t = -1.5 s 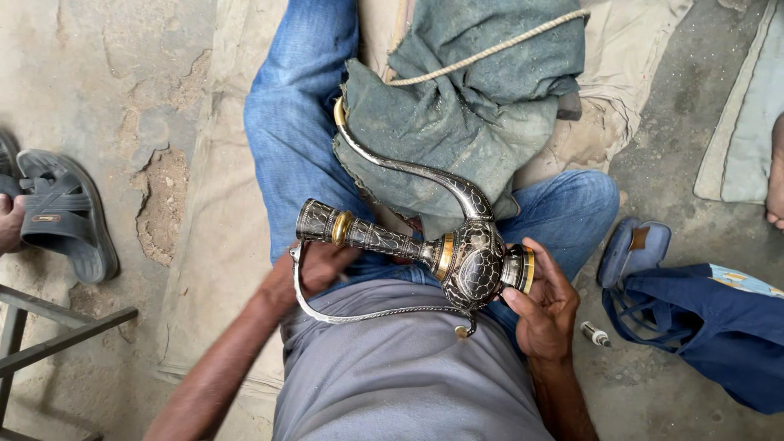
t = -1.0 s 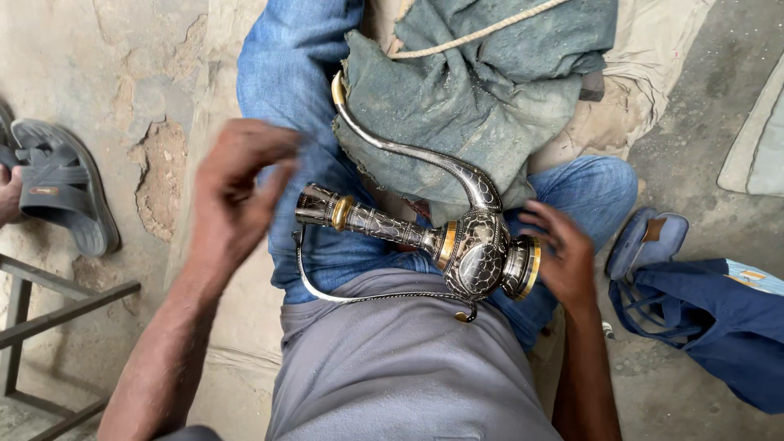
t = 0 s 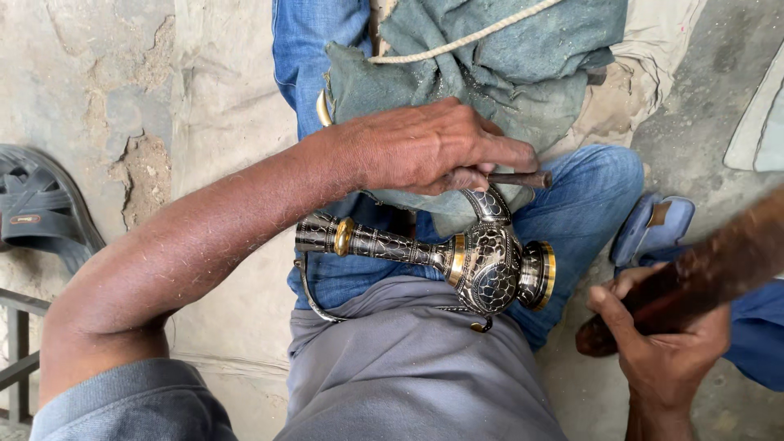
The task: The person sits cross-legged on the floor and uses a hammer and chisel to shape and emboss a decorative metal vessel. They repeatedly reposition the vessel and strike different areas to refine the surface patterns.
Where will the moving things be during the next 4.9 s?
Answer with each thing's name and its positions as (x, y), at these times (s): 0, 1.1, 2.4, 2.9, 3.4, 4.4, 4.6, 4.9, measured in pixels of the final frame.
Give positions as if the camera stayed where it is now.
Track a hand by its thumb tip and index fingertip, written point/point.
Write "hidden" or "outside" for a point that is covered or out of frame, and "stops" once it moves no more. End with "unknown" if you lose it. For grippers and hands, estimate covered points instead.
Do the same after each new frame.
small steel chisel: (512, 179) (507, 175) (498, 168) (497, 168) (493, 170) (538, 202) (554, 202) (559, 219)
wooden mallet stick: (696, 277) (659, 216) (652, 210) (605, 204) (612, 209) (653, 232) (686, 281) (689, 280)
left hand: (487, 193)/(533, 164) (493, 197)/(547, 164) (475, 192)/(524, 158) (472, 189)/(517, 154) (472, 190)/(519, 158) (526, 218)/(564, 199) (527, 213)/(554, 192) (522, 227)/(584, 207)
right hand: (593, 289)/(632, 283) (604, 246)/(638, 229) (598, 228)/(624, 216) (605, 230)/(632, 211) (602, 236)/(624, 230) (579, 261)/(602, 249) (608, 302)/(648, 286) (611, 297)/(633, 287)

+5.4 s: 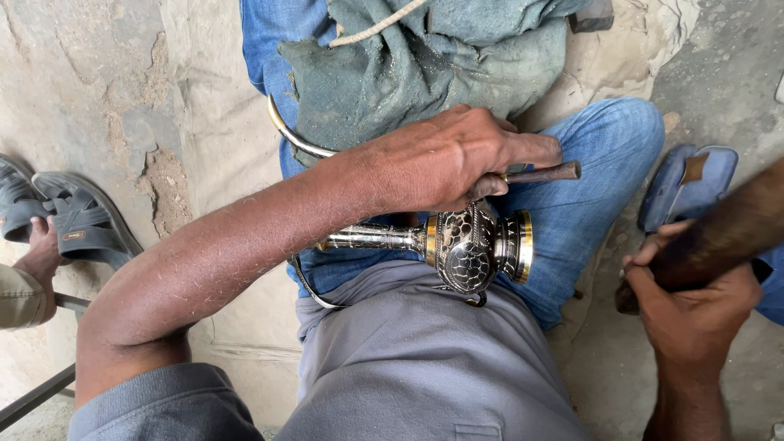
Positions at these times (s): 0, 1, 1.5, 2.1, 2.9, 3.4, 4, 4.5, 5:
small steel chisel: (533, 175) (530, 178) (529, 176) (524, 175) (523, 170) (518, 171) (516, 164) stops
wooden mallet stick: (710, 240) (657, 216) (692, 207) (654, 208) (667, 197) (669, 204) (642, 200) (713, 196) (629, 175)
left hand: (496, 191)/(555, 149) (501, 195)/(559, 161) (506, 193)/(564, 153) (509, 192)/(571, 157) (506, 189)/(555, 148) (502, 193)/(569, 150) (493, 181)/(542, 144) (494, 182)/(546, 139) (487, 173)/(530, 141)
right hand: (631, 258)/(654, 240) (625, 256)/(646, 232) (624, 251)/(646, 230) (636, 249)/(652, 233) (637, 237)/(664, 218) (636, 233)/(660, 223) (639, 232)/(666, 220) (632, 226)/(655, 210) (618, 214)/(641, 195)

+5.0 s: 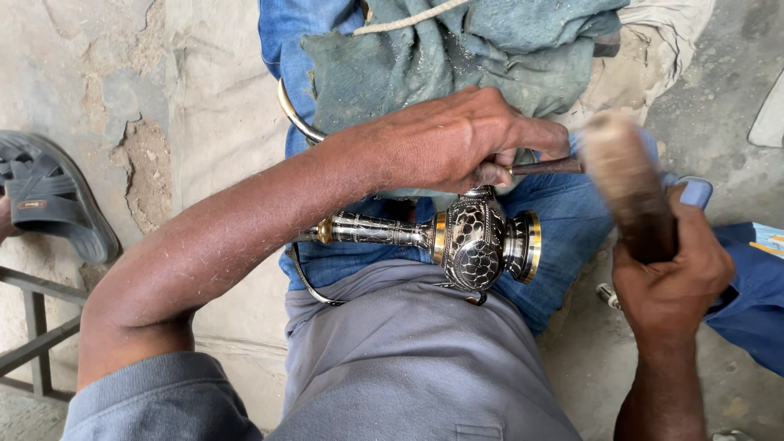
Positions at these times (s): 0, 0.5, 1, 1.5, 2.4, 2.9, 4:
wooden mallet stick: (632, 194) (700, 221) (708, 235) (708, 252) (713, 236) (720, 233) (717, 284)
left hand: (507, 179)/(555, 152) (508, 187)/(574, 146) (511, 181)/(563, 149) (510, 184)/(566, 150) (503, 182)/(553, 149) (508, 189)/(570, 150) (524, 188)/(578, 157)
right hand: (619, 229)/(642, 212) (618, 241)/(645, 227) (632, 243)/(658, 227) (640, 243)/(671, 237) (643, 251)/(672, 235) (632, 252)/(662, 229) (659, 264)/(705, 259)

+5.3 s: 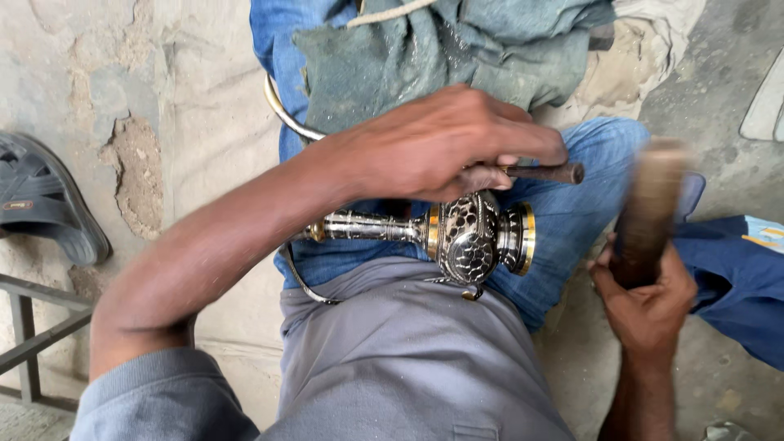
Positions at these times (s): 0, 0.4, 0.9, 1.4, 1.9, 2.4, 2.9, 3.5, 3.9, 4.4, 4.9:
small steel chisel: (535, 173) (374, 159) (393, 150) (487, 145) (486, 161) (483, 168) (489, 172) (496, 169) (493, 172) (491, 179) (494, 186)
wooden mallet stick: (647, 216) (617, 207) (613, 204) (672, 266) (602, 242) (599, 248) (610, 252) (690, 282) (706, 298) (690, 272) (714, 285)
left hand: (525, 179)/(574, 152) (394, 187)/(385, 158) (410, 177)/(406, 146) (467, 170)/(496, 134) (468, 180)/(513, 144) (458, 183)/(511, 157) (460, 184)/(515, 161) (488, 187)/(528, 156) (477, 195)/(512, 158) (471, 202)/(513, 168) (473, 201)/(514, 176)
right hand: (599, 264)/(623, 243) (562, 230)/(589, 202) (557, 224)/(584, 198) (584, 278)/(631, 241) (558, 294)/(598, 278) (567, 291)/(611, 290) (562, 286)/(596, 280) (576, 284)/(601, 276) (595, 312)/(636, 290) (603, 310)/(656, 290) (597, 310)/(638, 302)

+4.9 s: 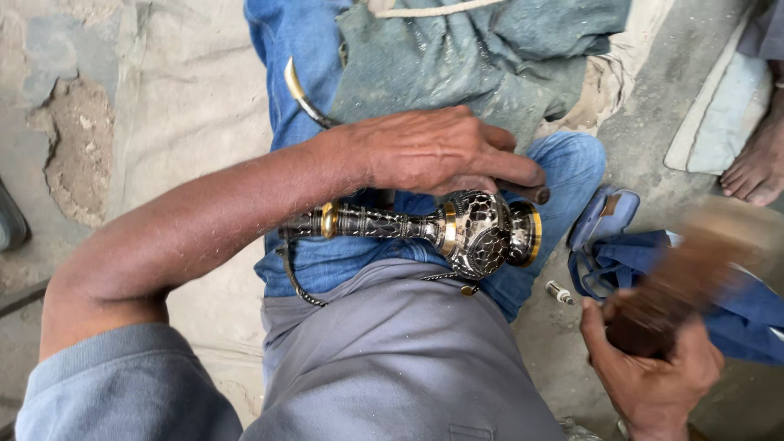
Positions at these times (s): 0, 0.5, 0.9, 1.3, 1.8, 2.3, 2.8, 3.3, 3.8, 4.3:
small steel chisel: (517, 189) (519, 193) (519, 193) (523, 193) (521, 198) (528, 137) (534, 139) (528, 146) stops
wooden mallet stick: (680, 282) (687, 312) (582, 268) (684, 343) (676, 342) (602, 236) (663, 190) (609, 187) (662, 169) (616, 182)
left hand: (497, 201)/(535, 181) (497, 207)/(542, 189) (493, 205)/(543, 189) (503, 208)/(554, 194) (501, 209)/(551, 199) (505, 156)/(540, 119) (511, 162)/(549, 121) (503, 167)/(546, 131) stops
right hand: (584, 303)/(619, 297) (575, 299)/(604, 304) (553, 305)/(590, 303) (577, 306)/(623, 307) (559, 299)/(587, 300) (565, 265)/(584, 243) (614, 224)/(635, 214) (614, 227)/(632, 220) (611, 221)/(630, 205) (607, 223)/(627, 204)

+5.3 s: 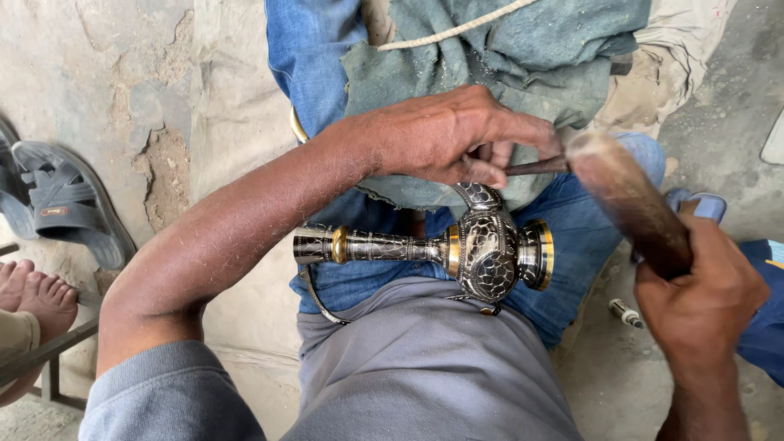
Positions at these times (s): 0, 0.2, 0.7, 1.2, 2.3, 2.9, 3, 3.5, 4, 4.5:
small steel chisel: (530, 168) (529, 169) (522, 177) (499, 178) (494, 178) (493, 177) (496, 172) (497, 179) (491, 185) (494, 190)
wooden mallet stick: (633, 206) (720, 213) (627, 205) (689, 275) (617, 239) (592, 229) (678, 238) (655, 234) (628, 244) (619, 249)
left hand: (506, 189)/(559, 154) (506, 189)/(558, 157) (506, 193)/(554, 162) (483, 197)/(518, 164) (476, 193)/(514, 166) (475, 196)/(510, 163) (477, 193)/(516, 162) (478, 200)/(511, 167) (477, 201)/(511, 169) (474, 203)/(517, 178)
right hand: (644, 249)/(667, 229) (642, 250)/(673, 221) (647, 259)/(657, 234) (619, 280)/(661, 254) (587, 280)/(618, 272) (579, 272)/(611, 262) (590, 263)/(619, 262) (593, 289)/(629, 281) (594, 285)/(623, 276) (582, 277)/(612, 271)

